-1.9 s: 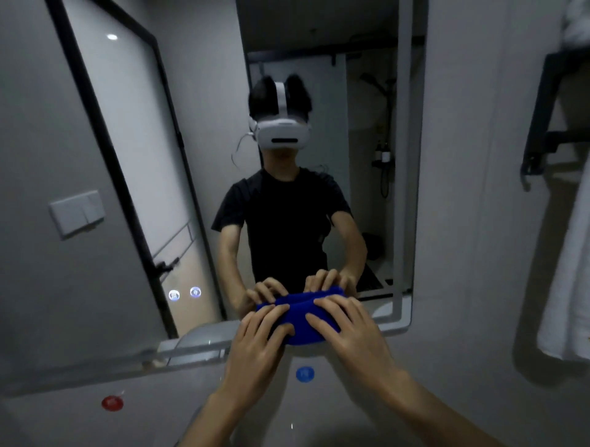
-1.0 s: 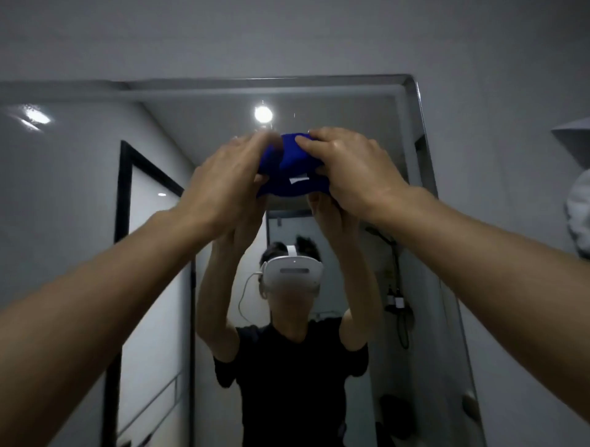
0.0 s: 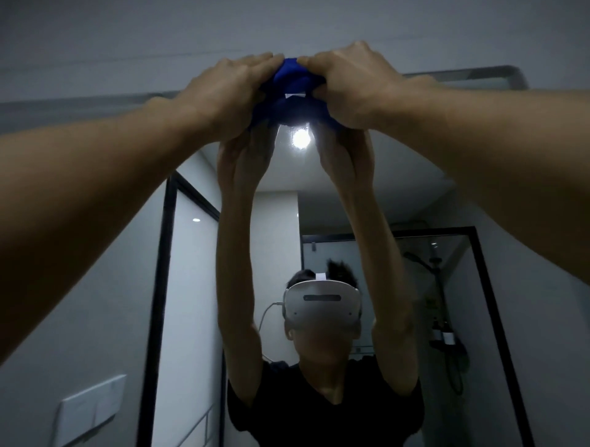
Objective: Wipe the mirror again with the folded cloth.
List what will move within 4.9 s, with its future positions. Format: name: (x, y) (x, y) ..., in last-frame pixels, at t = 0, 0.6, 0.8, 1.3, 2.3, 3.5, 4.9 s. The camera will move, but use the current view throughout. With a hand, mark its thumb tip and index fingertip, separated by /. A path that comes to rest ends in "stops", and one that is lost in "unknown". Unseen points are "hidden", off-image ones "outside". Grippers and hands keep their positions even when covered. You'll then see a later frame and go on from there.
blue cleaning cloth: (292, 78) (276, 143) (287, 215) outside outside (272, 208) (183, 143)
left hand: (264, 95)/(283, 54) (246, 178)/(258, 126) (251, 253)/(265, 196) outside outside (229, 221)/(246, 183) (147, 168)/(161, 124)
right hand: (313, 84)/(301, 70) (302, 167)/(292, 123) (322, 242)/(301, 187) outside outside (308, 222)/(297, 185) (215, 153)/(202, 113)

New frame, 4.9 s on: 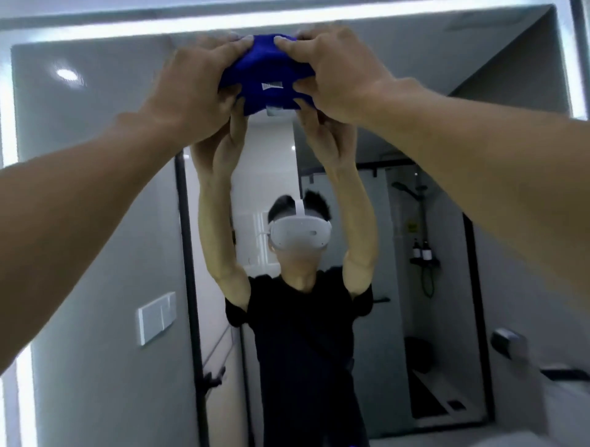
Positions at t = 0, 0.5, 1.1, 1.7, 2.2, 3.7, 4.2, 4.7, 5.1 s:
blue cleaning cloth: (267, 63) (277, 231) outside outside (297, 407) (236, 6) (185, 6) (176, 55) (181, 154)
left hand: (233, 90)/(244, 41) (247, 257)/(253, 215) outside outside (250, 438)/(278, 381) (214, 34)/outside (165, 33)/outside (149, 90)/(152, 24) (158, 183)/(155, 128)
right hand: (301, 74)/(284, 29) (318, 247)/(301, 211) outside outside (347, 409)/(324, 373) (258, 24)/outside (213, 37)/outside (200, 80)/(183, 21) (214, 178)/(196, 130)

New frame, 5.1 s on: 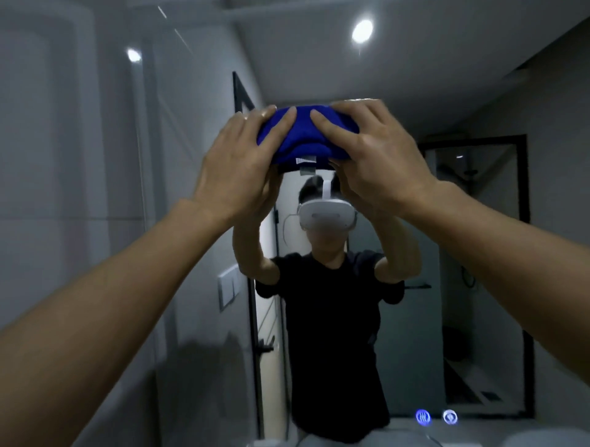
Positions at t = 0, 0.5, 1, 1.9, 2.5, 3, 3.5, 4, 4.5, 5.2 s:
blue cleaning cloth: (305, 134) (321, 316) outside outside (319, 154) (287, 10) outside (233, 22) (231, 168) (241, 435)
left hand: (281, 161)/(284, 109) (277, 331)/(297, 292) outside outside/(314, 434) (292, 177)/(299, 134) (262, 41)/outside (243, 17)/outside (214, 47)/outside (204, 195)/(207, 150) outside/(224, 414)
right hand: (332, 157)/(320, 111) (364, 323)/(338, 292) outside outside/(345, 429) (351, 167)/(339, 132) (310, 30)/outside (277, 23)/outside (254, 58)/outside (268, 186)/(251, 146) (278, 433)/(261, 411)

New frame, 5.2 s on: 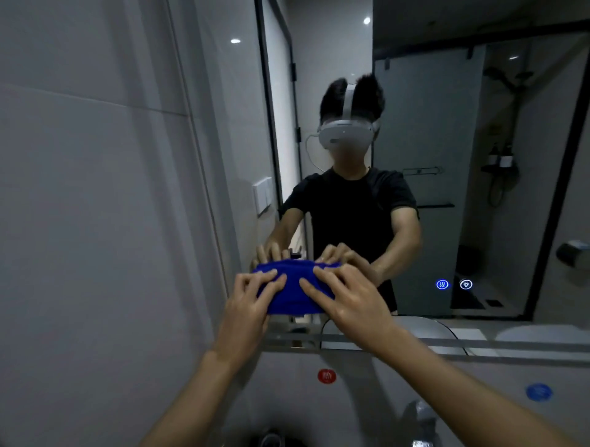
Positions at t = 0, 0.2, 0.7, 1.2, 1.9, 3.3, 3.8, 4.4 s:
blue cleaning cloth: (293, 290) (299, 329) (301, 364) (289, 240) outside outside (216, 108) (247, 267)
left hand: (266, 312)/(278, 276) (277, 350)/(287, 317) (284, 398)/(291, 362) (263, 264)/(274, 227) outside outside (179, 122)/(183, 95) (214, 279)/(221, 264)
right hand: (323, 289)/(309, 274) (325, 329)/(313, 315) (320, 385)/(312, 366) (314, 242)/(304, 225) outside outside (243, 120)/(227, 85) (271, 268)/(254, 252)

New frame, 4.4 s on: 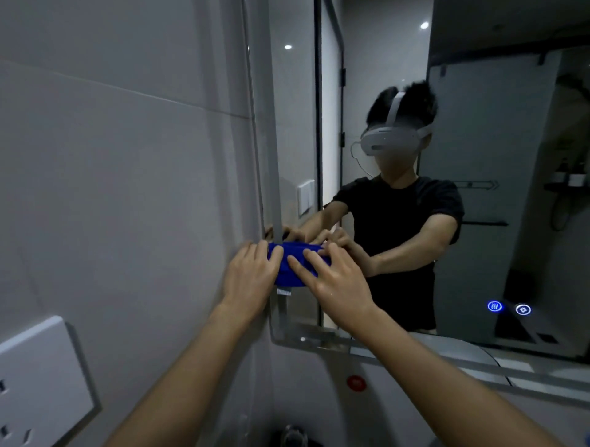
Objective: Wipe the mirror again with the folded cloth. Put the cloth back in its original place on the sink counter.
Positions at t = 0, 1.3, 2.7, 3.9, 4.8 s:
blue cleaning cloth: (290, 265) (456, 377) outside outside outside
left hand: (258, 273)/(266, 260) (445, 399)/(437, 379) outside outside outside
right hand: (314, 269)/(298, 252) (485, 388)/(457, 370) outside outside outside

